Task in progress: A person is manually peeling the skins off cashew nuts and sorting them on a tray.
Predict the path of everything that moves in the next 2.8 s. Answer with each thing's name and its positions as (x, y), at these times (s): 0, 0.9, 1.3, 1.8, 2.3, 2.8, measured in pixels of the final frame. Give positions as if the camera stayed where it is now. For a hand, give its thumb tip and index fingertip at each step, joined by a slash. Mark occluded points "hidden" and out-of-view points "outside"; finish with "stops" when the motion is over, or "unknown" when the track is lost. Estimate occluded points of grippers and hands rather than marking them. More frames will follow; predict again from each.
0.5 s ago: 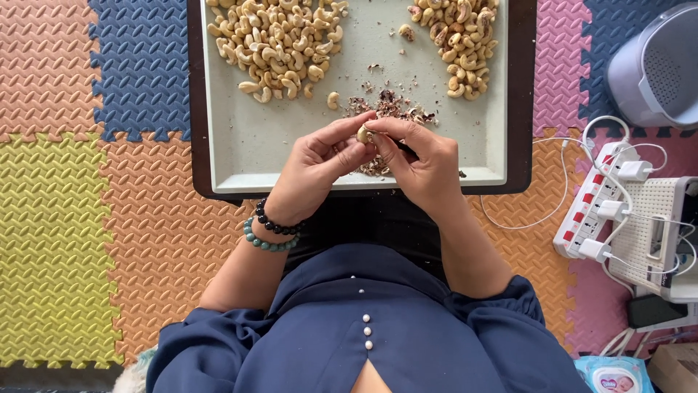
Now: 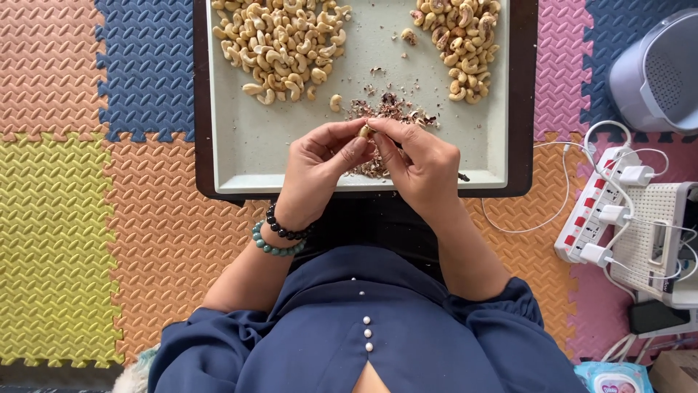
cashew nut with skin patches: (409, 36) (409, 36) (409, 36) (409, 36) (416, 50) (378, 120)
small dark-handled peeling knife: (404, 151) (414, 149) (416, 150) (439, 145) (443, 143) (423, 156)
left hand: (362, 141)/(364, 121) (361, 134)/(369, 117) (363, 134)/(369, 111) (363, 30)/(382, 28) (399, 49)/(398, 47) (372, 123)/(379, 107)
right hand: (379, 132)/(370, 121) (382, 131)/(375, 118) (386, 134)/(381, 119) (417, 132)/(418, 120) (423, 127)/(421, 112) (393, 138)/(393, 125)

